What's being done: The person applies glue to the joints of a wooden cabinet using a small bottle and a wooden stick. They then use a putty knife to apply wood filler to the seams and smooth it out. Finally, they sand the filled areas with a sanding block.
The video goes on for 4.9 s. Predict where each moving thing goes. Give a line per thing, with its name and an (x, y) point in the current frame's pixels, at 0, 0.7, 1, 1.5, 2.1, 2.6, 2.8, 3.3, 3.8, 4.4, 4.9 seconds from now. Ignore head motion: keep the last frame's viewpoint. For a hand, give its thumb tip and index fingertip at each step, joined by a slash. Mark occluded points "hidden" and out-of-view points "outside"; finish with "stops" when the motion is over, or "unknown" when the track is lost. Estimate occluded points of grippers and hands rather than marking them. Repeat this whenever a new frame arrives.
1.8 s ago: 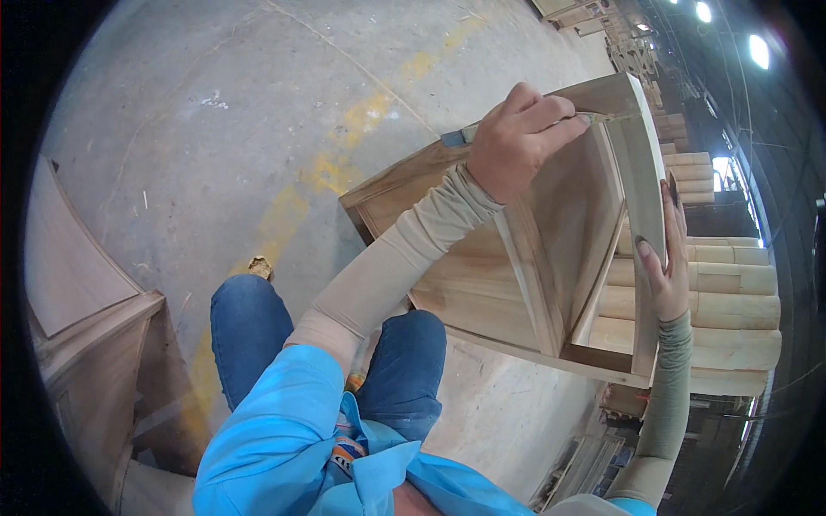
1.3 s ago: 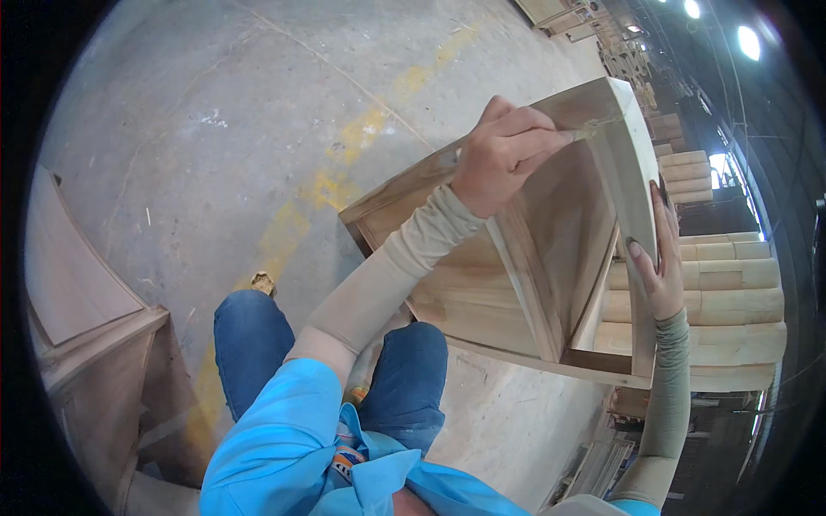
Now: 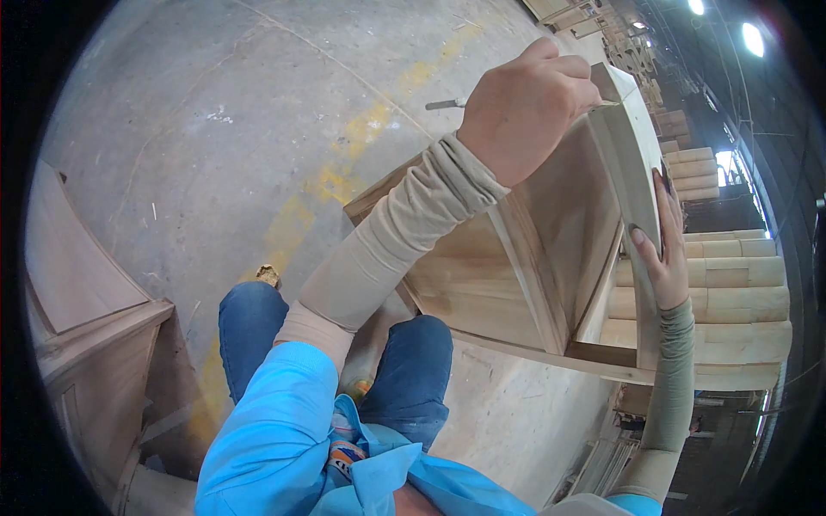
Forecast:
thin metal putty knife: (519, 104) (495, 102) (493, 102) (503, 109) (503, 119) (505, 125) (507, 117) (499, 96) (509, 67) (532, 62) (539, 56)
left hand: (583, 109)/(589, 103) (553, 111)/(560, 109) (547, 107)/(554, 103) (556, 119)/(568, 110) (539, 127)/(559, 110) (547, 128)/(561, 118) (552, 120)/(564, 112) (551, 110)/(559, 104) (556, 95)/(563, 93) (568, 90)/(571, 91) (573, 89)/(578, 87)

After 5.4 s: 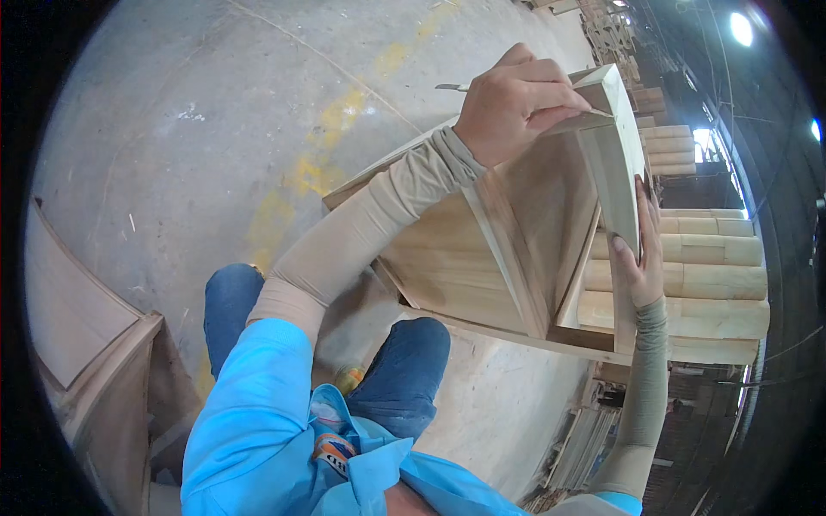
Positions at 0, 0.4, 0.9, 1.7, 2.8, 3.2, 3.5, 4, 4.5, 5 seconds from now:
thin metal putty knife: (524, 99) (524, 124) (523, 117) (517, 157) (530, 173) (571, 225) hidden hidden hidden (532, 224)
dark brown sanding block: (648, 187) (647, 189) (647, 190) (648, 194) (708, 252) (611, 255) (515, 151) (544, 138) (582, 232) (593, 215)
left hand: (570, 119)/(583, 113) (574, 140)/(586, 135) (564, 131)/(573, 125) (549, 148)/(558, 141) (576, 180)/(577, 173) (617, 240)/(614, 219) (541, 144)/(534, 129) (570, 124)/(561, 115) (599, 233)/(607, 193) (587, 228)/(600, 200)
right hand: (619, 241)/(642, 186) (617, 241)/(642, 186) (616, 240)/(642, 187) (614, 236)/(641, 184) (684, 258)/(713, 236) (615, 276)/(675, 247) (627, 247)/(670, 204) (614, 234)/(640, 188) (639, 246)/(635, 222) (618, 229)/(617, 205)

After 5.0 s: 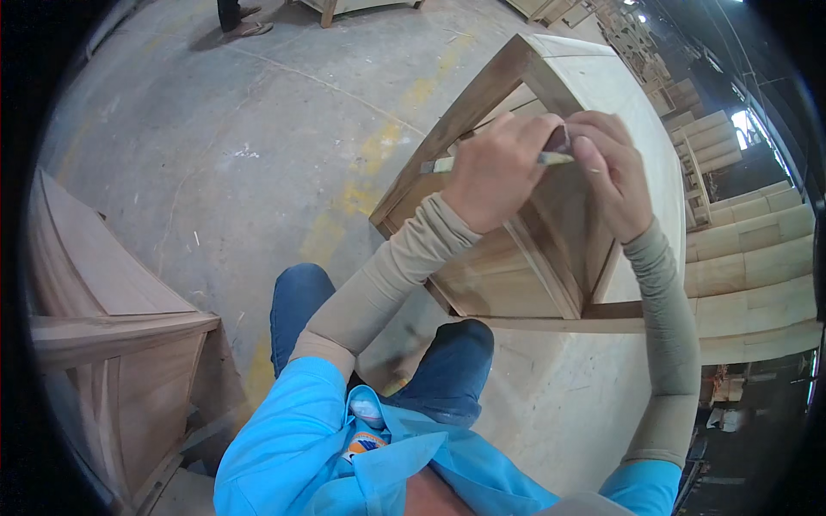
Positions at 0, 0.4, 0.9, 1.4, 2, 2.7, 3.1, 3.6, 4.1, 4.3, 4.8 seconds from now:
thin metal putty knife: (497, 161) (485, 67) (483, 81) (492, 82) (479, 97) (458, 107) (480, 186) (500, 279) (540, 297) (529, 301) (539, 315)
dark brown sanding block: (552, 139) (494, 64) (521, 61) (531, 63) (520, 76) (469, 100) (455, 210) (514, 299) (602, 362) (678, 384) (682, 300)
left hand: (553, 155)/(552, 123) (510, 65)/(496, 62) (526, 65)/(521, 53) (536, 71)/(533, 55) (520, 83)/(521, 69) (485, 98)/(477, 92) (471, 185)/(467, 180) (527, 294)/(523, 292) (567, 298)/(567, 304) (563, 295)/(560, 313) (566, 314)/(564, 315)
right hand: (578, 143)/(575, 126) (586, 148)/(595, 93) (591, 149)/(597, 94) (589, 148)/(595, 93) (587, 147)/(595, 94) (584, 146)/(594, 93) (610, 202)/(617, 187) (525, 327)/(539, 302) (597, 361)/(596, 349) (675, 376)/(677, 362) (682, 221)/(675, 212)

